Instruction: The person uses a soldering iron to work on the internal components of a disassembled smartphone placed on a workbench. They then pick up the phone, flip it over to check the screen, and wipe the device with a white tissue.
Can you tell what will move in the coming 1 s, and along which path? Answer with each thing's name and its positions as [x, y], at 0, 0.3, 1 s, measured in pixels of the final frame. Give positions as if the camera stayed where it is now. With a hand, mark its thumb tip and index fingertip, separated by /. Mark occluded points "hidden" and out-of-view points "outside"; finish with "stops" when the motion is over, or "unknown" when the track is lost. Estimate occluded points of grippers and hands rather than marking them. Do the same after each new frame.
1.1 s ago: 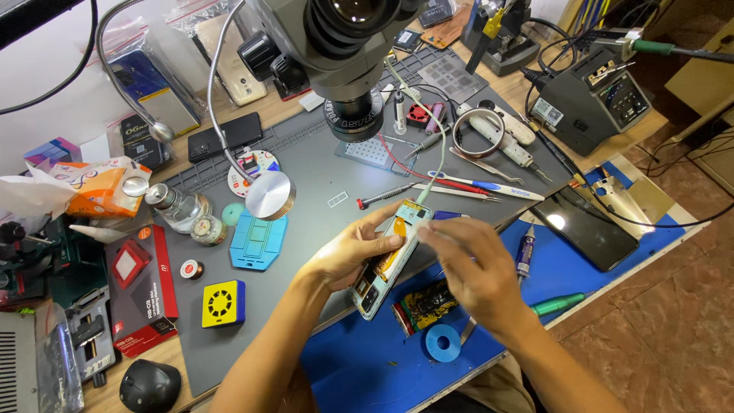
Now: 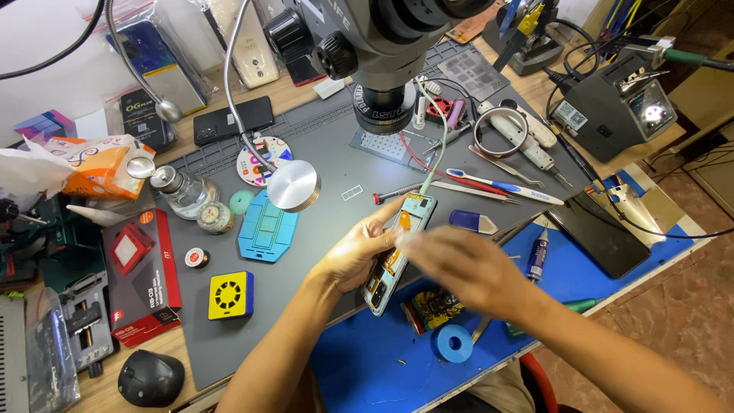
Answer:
small white tissue: [403, 241] [384, 287] [424, 200]
right hand: [416, 251]/[401, 250] [402, 307]/[383, 294] [436, 215]/[424, 205]

